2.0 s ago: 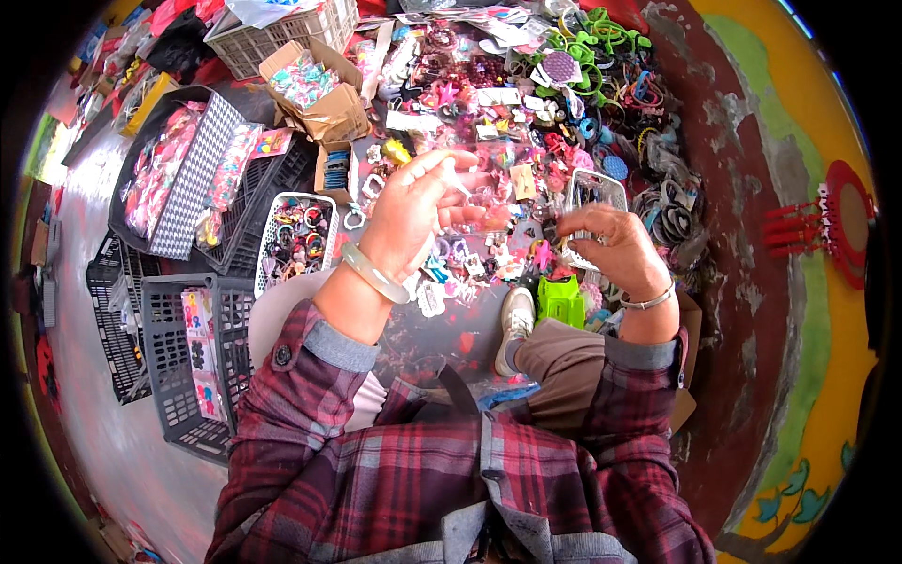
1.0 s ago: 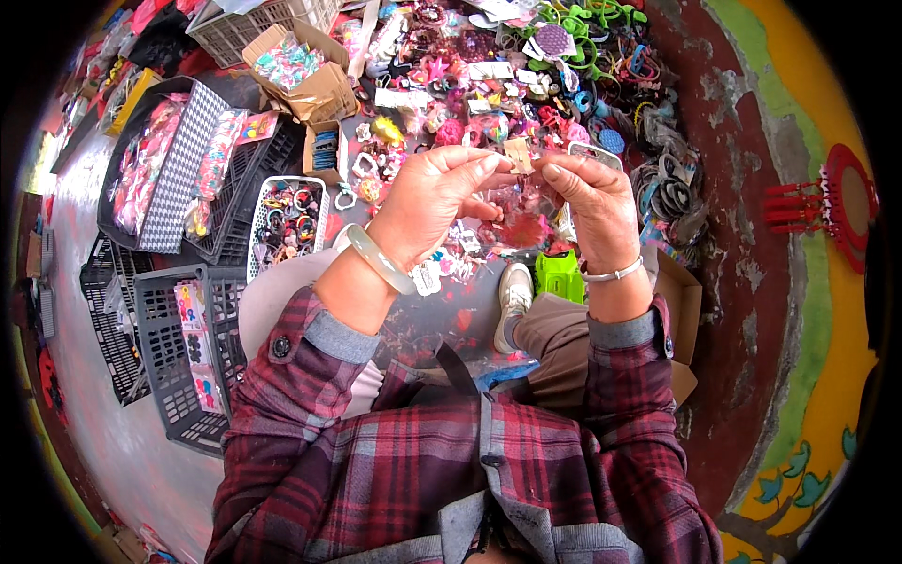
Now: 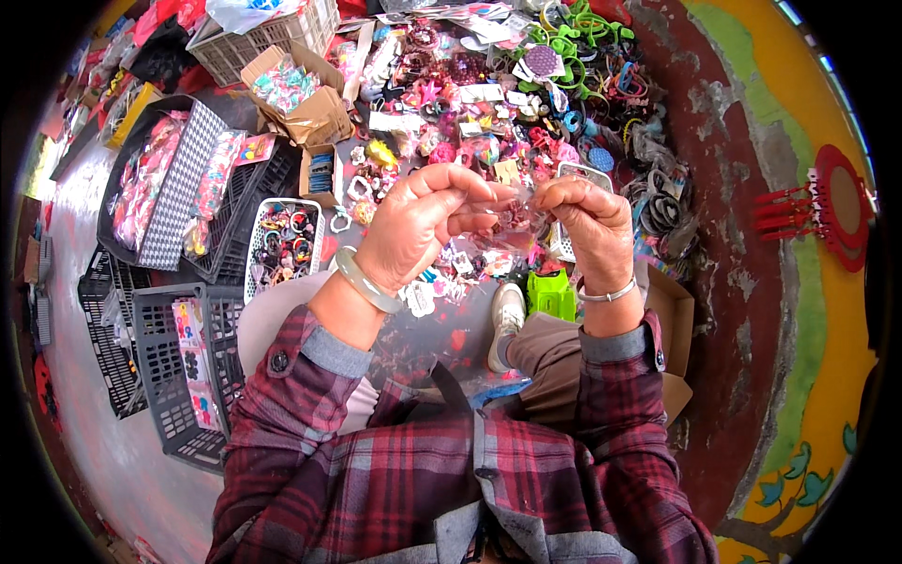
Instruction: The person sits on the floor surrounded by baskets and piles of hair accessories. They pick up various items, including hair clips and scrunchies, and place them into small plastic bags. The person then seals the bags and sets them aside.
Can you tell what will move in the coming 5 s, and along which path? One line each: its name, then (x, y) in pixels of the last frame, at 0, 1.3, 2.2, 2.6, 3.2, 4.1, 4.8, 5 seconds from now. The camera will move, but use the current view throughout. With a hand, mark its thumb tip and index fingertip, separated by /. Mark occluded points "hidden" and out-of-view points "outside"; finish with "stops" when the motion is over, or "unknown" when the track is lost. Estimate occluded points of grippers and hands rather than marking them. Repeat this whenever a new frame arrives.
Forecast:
clear bag of pink hair accessories: (510, 219) (504, 210) (508, 209) (503, 212) (502, 227) (489, 208) (481, 189) (482, 186)
left hand: (461, 185)/(487, 186) (457, 175)/(476, 169) (480, 202)/(486, 193) (477, 198)/(481, 196) (489, 221)/(494, 216) (430, 158)/(436, 161) (466, 178)/(473, 171) (470, 180)/(476, 172)
right hand: (552, 206)/(545, 203) (554, 211)/(545, 214) (552, 215)/(539, 215) (559, 203)/(547, 199) (515, 227)/(523, 218) (587, 168)/(552, 172) (518, 199)/(506, 205) (519, 198)/(506, 206)

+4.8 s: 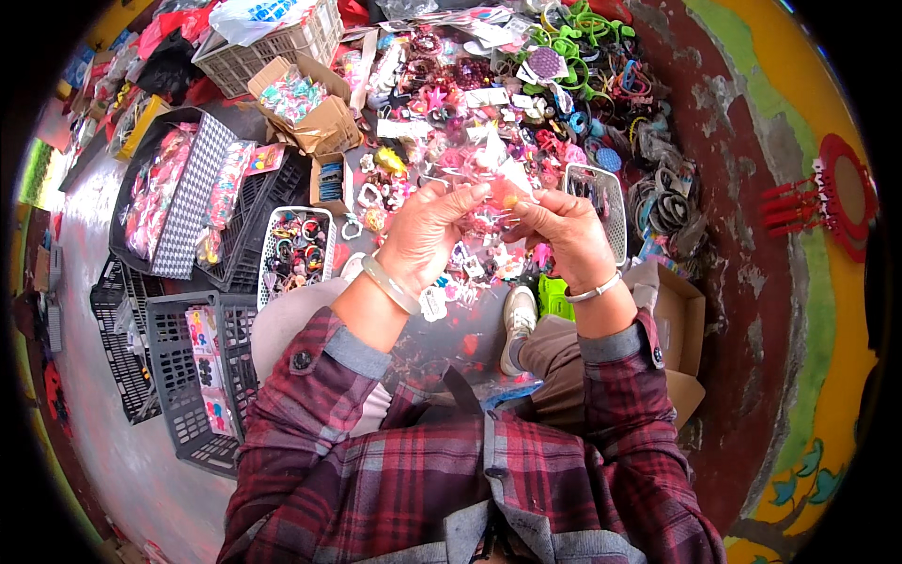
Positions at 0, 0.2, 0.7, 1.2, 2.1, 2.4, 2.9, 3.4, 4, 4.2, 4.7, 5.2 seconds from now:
clear bag of pink hair accessories: (486, 193) (487, 191) (486, 187) (493, 181) (477, 209) (477, 201) (504, 188) (504, 212) (516, 210) (514, 208) (511, 213) (510, 200)
left hand: (470, 184)/(477, 176) (475, 185)/(481, 177) (465, 183)/(475, 177) (488, 203)/(491, 193) (467, 198)/(466, 187) (469, 189)/(470, 175) (454, 173)/(460, 163) (457, 172)/(478, 187) (480, 197)/(488, 198) (484, 209)/(489, 202) (476, 200)/(484, 198) (463, 182)/(475, 179)
right hand: (523, 202)/(512, 208) (524, 201)/(511, 210) (519, 202)/(507, 209) (524, 199)/(513, 204) (508, 212)/(496, 214) (511, 209)/(501, 208) (545, 212)/(536, 194) (546, 205)/(536, 207) (565, 183)/(550, 190) (562, 185)/(552, 200) (545, 195)/(536, 194) (582, 172)/(551, 181)

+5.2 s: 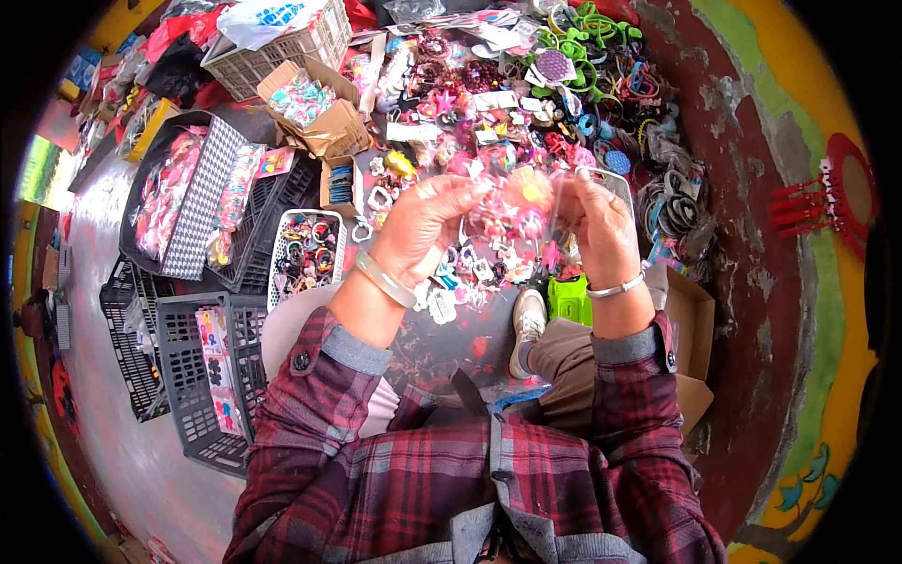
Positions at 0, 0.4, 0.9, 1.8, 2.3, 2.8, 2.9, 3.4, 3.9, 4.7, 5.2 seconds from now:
clear bag of pink hair accessories: (517, 202) (427, 168) (223, 209) (199, 147) (203, 152) hidden hidden hidden hidden hidden hidden
bunch of purple scrunchies: hidden hidden hidden hidden hidden hidden hidden hidden hidden (452, 261) (474, 261)
left hand: (470, 184)/(482, 181) (401, 161)/(415, 159) (203, 229)/(212, 221) (177, 153)/(180, 148) (198, 170)/(204, 171) (171, 185)/(175, 184) (178, 205)/(184, 205) (259, 310)/(271, 314) (212, 210)/(225, 253) (280, 199)/(285, 230) (295, 201)/(299, 235)
right hand: (588, 174)/(558, 183) (573, 164)/(553, 160) (461, 220)/(455, 213) (431, 230)/(432, 230) (439, 220)/(439, 220) (444, 229)/(445, 226) (438, 232)/(437, 228) (497, 208)/(494, 203) (539, 226)/(535, 227) (459, 262)/(479, 262) (480, 263)/(484, 255)

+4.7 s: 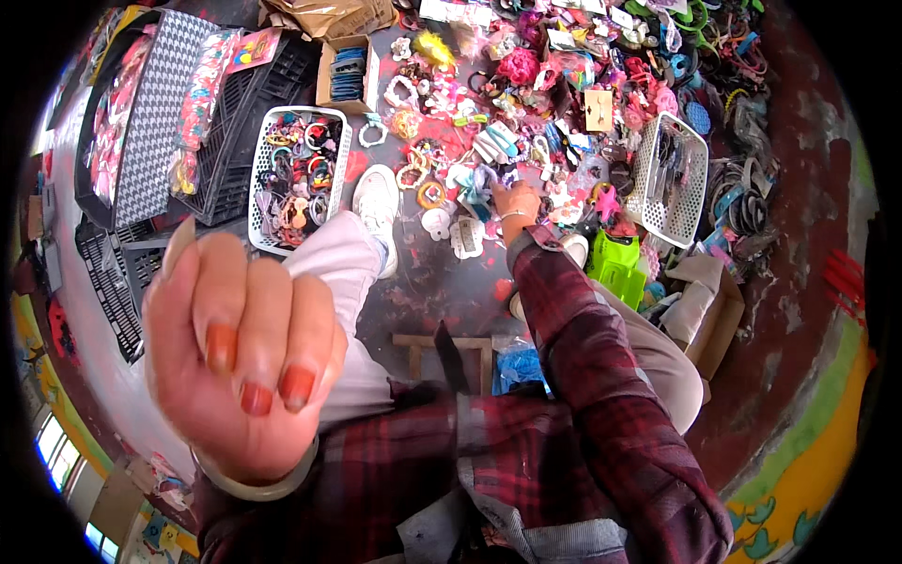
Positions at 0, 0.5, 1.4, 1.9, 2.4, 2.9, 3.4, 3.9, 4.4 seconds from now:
bunch of purple scrunchies: (486, 182) (515, 189) (522, 158) (528, 132) (552, 188) (564, 276) (592, 304) (564, 297) (336, 187)
left hand: (181, 230)/(204, 348) (209, 242)/(240, 371) (248, 226)/(286, 351) (288, 186)/(323, 264) (513, 212)/(541, 200) (521, 269)/(548, 208) (559, 327)/(589, 264) (548, 324)/(583, 284) (191, 319)/(259, 235)
right hand: (496, 186)/(518, 188) (522, 193)/(528, 183) (516, 159)/(521, 162) (552, 133)/(540, 126) (529, 280)/(528, 275) (585, 358)/(587, 368) (622, 333)/(618, 253) (666, 250)/(651, 207) (572, 194)/(566, 187)

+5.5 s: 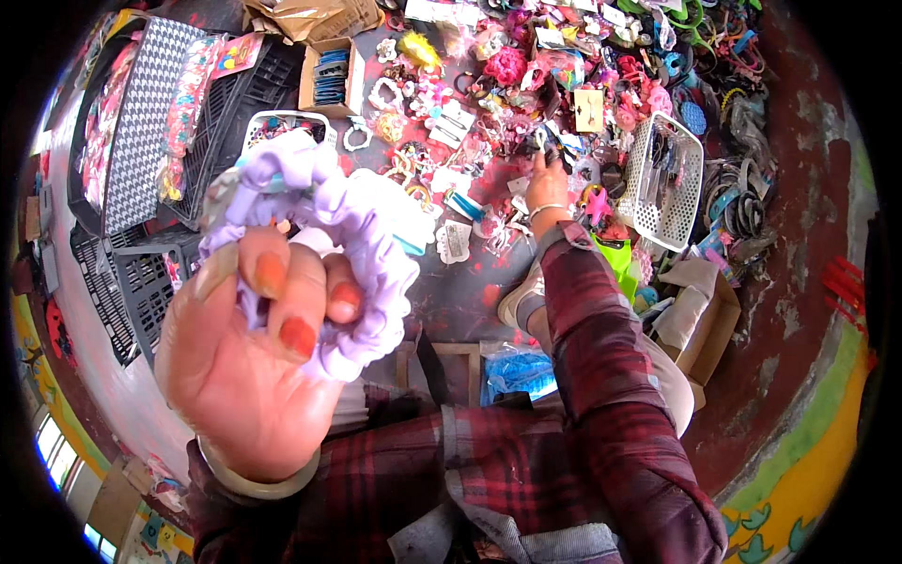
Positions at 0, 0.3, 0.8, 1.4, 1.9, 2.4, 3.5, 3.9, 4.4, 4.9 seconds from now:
bunch of purple scrunchies: (313, 247) (312, 255) (309, 247) (319, 263) (304, 279) (338, 256) (232, 230) (233, 236) (233, 234) (179, 220)
left hand: (212, 270)/(242, 283) (207, 282)/(240, 287) (218, 283)/(229, 272) (216, 293)/(240, 268) (208, 303)/(237, 273) (234, 274)/(260, 256) (157, 260)/(175, 243) (154, 263)/(177, 250) (160, 258)/(186, 235) (115, 260)/(128, 231)
right hand: (539, 174)/(538, 156) (497, 191)/(500, 169) (451, 256)/(438, 241) (501, 257)/(497, 256) (532, 209)/(536, 207) (506, 222)/(510, 219) (422, 191)/(423, 184) (522, 173)/(524, 173) (538, 161)/(537, 163) (506, 167)/(522, 168)

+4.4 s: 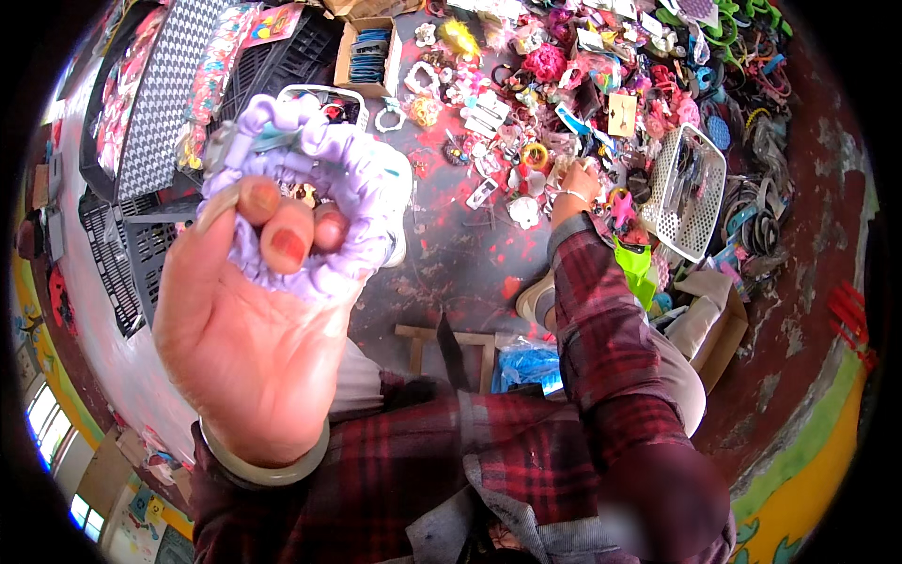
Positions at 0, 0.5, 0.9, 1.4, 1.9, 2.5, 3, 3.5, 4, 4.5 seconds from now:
bunch of purple scrunchies: (303, 193) (233, 172) (88, 194) (335, 145) (577, 227) (713, 264) (727, 274) (648, 196) (618, 205) (608, 205)
yellow and cream hair ties: (534, 158) (541, 162) (534, 143) (538, 109) (686, 285) (754, 326) (722, 334) (647, 249) (617, 239) (623, 235)
stack of empty plastic bags: (700, 307) (700, 307) (700, 307) (700, 307) (700, 307) (700, 307) (700, 307) (700, 307) (700, 307) (744, 375)
left hand: (207, 212)/(243, 189) (146, 213)/(167, 178) (56, 237)/(67, 194) (340, 138)/(373, 139) (610, 249)/(633, 196) (680, 349)/(718, 265) (686, 304)/(695, 285) (635, 227)/(642, 213) (603, 220)/(608, 206) (611, 221)/(611, 210)
right hand: (566, 158)/(564, 160) (534, 162)/(549, 164) (535, 141)/(533, 140) (556, 128)/(542, 113) (619, 333)/(644, 319) (728, 337)/(765, 215) (764, 406)/(780, 366) (677, 456)/(679, 450) (652, 419)/(648, 417) (673, 327)/(678, 318)

